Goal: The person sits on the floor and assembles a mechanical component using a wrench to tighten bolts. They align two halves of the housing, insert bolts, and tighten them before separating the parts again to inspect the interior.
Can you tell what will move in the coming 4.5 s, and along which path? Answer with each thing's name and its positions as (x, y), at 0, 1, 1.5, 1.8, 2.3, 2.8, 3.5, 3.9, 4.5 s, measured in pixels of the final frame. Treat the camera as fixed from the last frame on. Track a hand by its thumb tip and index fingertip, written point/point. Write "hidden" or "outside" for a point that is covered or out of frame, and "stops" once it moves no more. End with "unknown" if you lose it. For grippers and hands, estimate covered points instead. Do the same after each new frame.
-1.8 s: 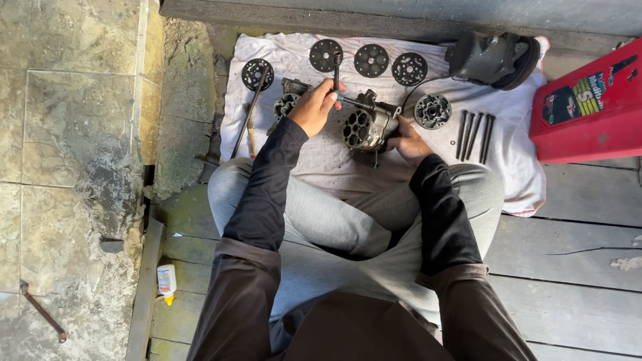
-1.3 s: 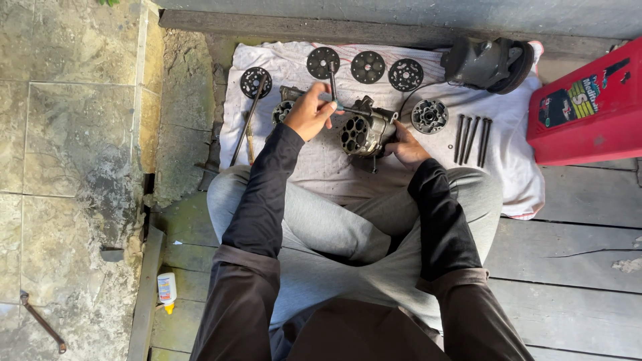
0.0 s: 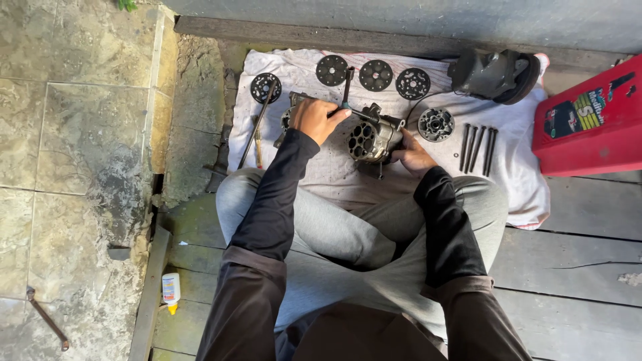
left hand: (347, 115)/(338, 114) (342, 112)/(348, 101) (350, 109)/(334, 97) (336, 114)/(350, 102) (347, 112)/(340, 104) (343, 120)/(344, 101) (337, 101)/(342, 95) (349, 114)/(349, 101) (346, 107)/(343, 98)
right hand: (394, 164)/(392, 131) (392, 163)/(390, 130) (392, 162)/(390, 131) (391, 162)/(390, 129) (393, 161)/(391, 130) (391, 161)/(389, 131) (391, 161)/(392, 130) (391, 162)/(388, 132) (386, 152)/(392, 124)

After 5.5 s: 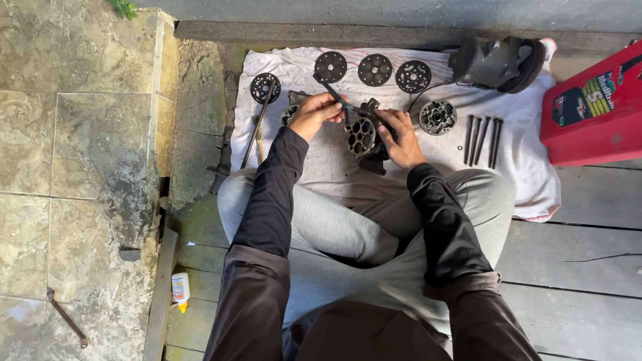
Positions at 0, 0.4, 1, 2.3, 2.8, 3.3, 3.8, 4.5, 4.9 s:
Y-shaped socket wrench: (344, 104) (346, 100) (345, 102) (341, 109) (342, 103) (343, 100) (336, 94) (338, 101) (341, 91)
left hand: (342, 105)/(348, 100) (342, 104)/(343, 100) (328, 100)/(338, 96) (342, 107)/(343, 102) (339, 103)/(340, 99) (339, 101)/(322, 100) (340, 94)/(344, 90) (336, 98)/(326, 93) (333, 93)/(321, 94)

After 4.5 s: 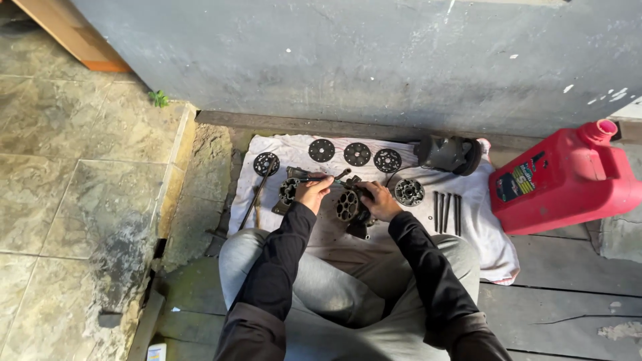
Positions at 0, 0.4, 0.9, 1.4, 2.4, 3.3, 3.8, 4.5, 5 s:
Y-shaped socket wrench: (334, 180) (336, 172) (325, 176) (325, 200) (329, 212) (339, 210) stops
short dark bolt: hidden hidden hidden hidden hidden hidden hidden (335, 185) (323, 176)
left hand: (331, 179)/(324, 175) (330, 174)/(321, 175) (315, 174)/(304, 175) (316, 190)/(305, 190) (320, 209)/(313, 211) (354, 193)/(352, 190) (349, 190)/(346, 187) (336, 180)/(335, 179) (318, 176)/(315, 176)
right hand: (361, 199)/(356, 184) (365, 196)/(359, 182) (357, 192)/(356, 185) (361, 197)/(353, 180) (364, 210)/(362, 191) (364, 211)/(376, 186) (371, 210)/(379, 187) stops

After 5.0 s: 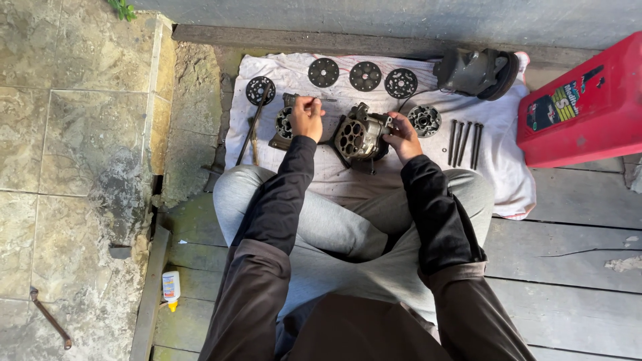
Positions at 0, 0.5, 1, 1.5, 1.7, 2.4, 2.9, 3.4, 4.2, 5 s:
metal housing half with cylinder bores: (352, 136) (352, 136) (351, 135) (349, 125) (349, 135) (345, 137) (355, 137) (358, 142) (364, 141) (364, 141)
metal housing half with pistons: (375, 135) (376, 136) (375, 136) (373, 130) (372, 128) (365, 138) (375, 137) (379, 144) (387, 142) (387, 142)
short dark bolt: (323, 100) (316, 98) (341, 93) (428, 118) (455, 126) (457, 131) stops
left hand: (317, 100)/(314, 100) (303, 100)/(301, 103) (339, 101)/(335, 97) (435, 101)/(434, 96) (448, 116)/(448, 118) (442, 124)/(438, 128) (366, 113)/(358, 98) (372, 136)/(355, 110) (354, 147)/(341, 113) (342, 124)/(340, 119)
right hand: (382, 138)/(390, 113) (384, 135)/(390, 113) (383, 135)/(389, 114) (384, 140)/(391, 117) (389, 140)/(397, 115) (386, 136)/(394, 109) (386, 130)/(390, 115) (430, 140)/(438, 114) (452, 144)/(459, 145) (477, 125)/(476, 130)

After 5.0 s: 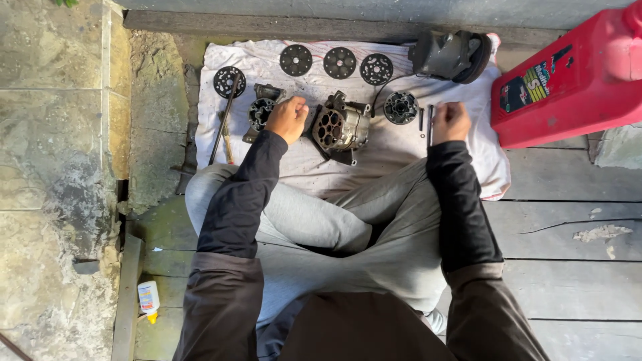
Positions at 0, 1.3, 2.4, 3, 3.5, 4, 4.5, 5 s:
metal housing half with cylinder bores: (330, 127) (332, 121) (333, 124) (327, 125) (327, 121) (295, 103) (310, 112) (309, 110)
metal housing half with pistons: (354, 126) (353, 124) (357, 129) (352, 131) (354, 127) (365, 129) (365, 128) (371, 124)
left hand: (307, 109)/(304, 104) (345, 143)/(329, 116) (346, 134)/(330, 115) (337, 123)/(326, 115) (336, 119)/(326, 109) (298, 83)/(285, 83) (303, 101)/(310, 102) (293, 94)/(307, 94)
right hand: (441, 104)/(440, 108) (340, 149)/(359, 105) (355, 154)/(350, 124) (353, 158)/(348, 121) (357, 151)/(355, 115) (371, 154)/(368, 119) (371, 151)/(369, 117) (381, 143)/(379, 106)

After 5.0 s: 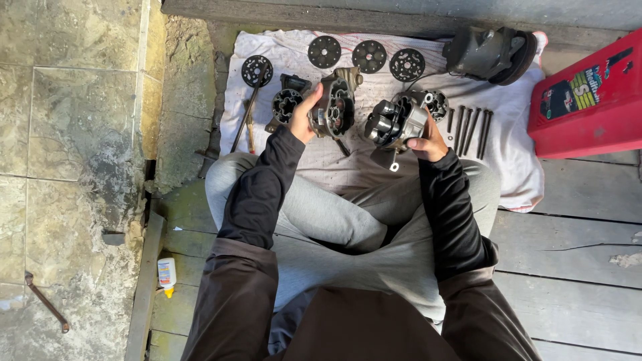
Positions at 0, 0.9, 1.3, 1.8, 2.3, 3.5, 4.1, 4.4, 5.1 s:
metal housing half with pistons: (398, 122) (399, 121) (405, 117) (409, 116) (399, 113) (380, 120) stops
left hand: (320, 87)/(334, 87) (327, 88)/(339, 91) (330, 90)/(341, 95) (331, 89)/(342, 95) (331, 91)/(340, 96) (350, 108)/(346, 96) (337, 95)/(337, 94) (324, 91)/(330, 95) (341, 104)/(341, 96)
right hand: (407, 143)/(409, 104) (426, 127)/(402, 101) (432, 115)/(403, 97) (436, 110)/(404, 94) (420, 124)/(408, 104) (376, 147)/(387, 113) (378, 145)/(387, 110) stops

